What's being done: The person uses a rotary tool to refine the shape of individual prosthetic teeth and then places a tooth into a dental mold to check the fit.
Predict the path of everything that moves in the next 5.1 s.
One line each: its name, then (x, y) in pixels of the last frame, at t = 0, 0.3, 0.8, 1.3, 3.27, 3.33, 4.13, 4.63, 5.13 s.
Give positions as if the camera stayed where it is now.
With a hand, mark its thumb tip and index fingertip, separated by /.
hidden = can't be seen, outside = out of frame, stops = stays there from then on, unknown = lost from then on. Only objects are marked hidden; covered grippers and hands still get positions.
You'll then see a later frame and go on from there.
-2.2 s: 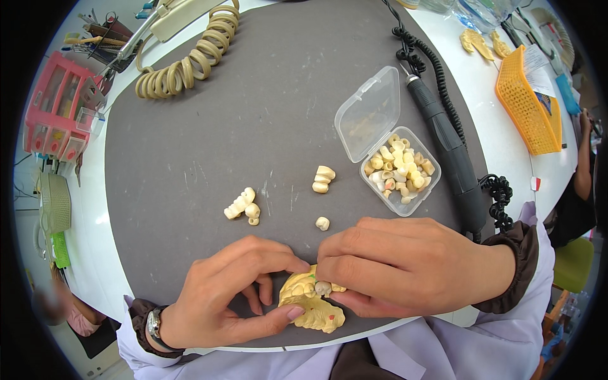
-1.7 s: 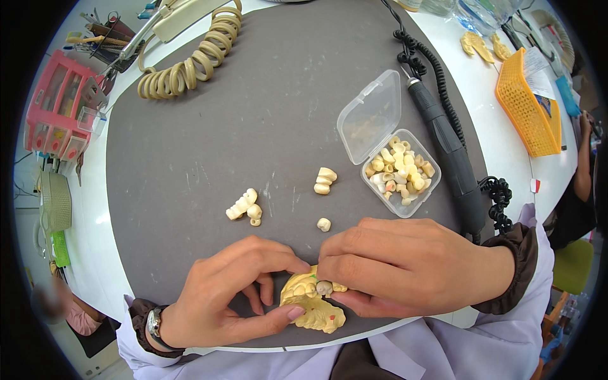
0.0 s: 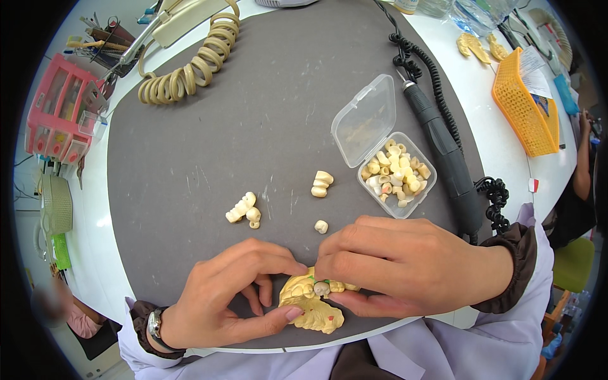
grayish-white prosthetic tooth: (321, 289) (321, 288) (321, 289) (322, 288) (333, 284) stops
right hand: (338, 294)/(330, 276) (338, 296)/(330, 278) (341, 293)/(330, 276) (339, 295)/(330, 276) (341, 296)/(343, 273) (342, 295)/(340, 273) (344, 290)/(333, 271) stops

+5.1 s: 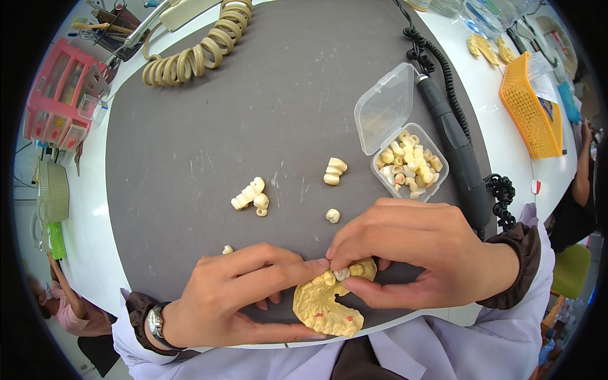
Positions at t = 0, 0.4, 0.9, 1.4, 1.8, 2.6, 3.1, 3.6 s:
right hand: (354, 281)/(342, 264) (353, 285)/(341, 266) (353, 294)/(340, 259) (354, 285)/(340, 258) (355, 286)/(342, 261) (355, 283)/(352, 262) stops

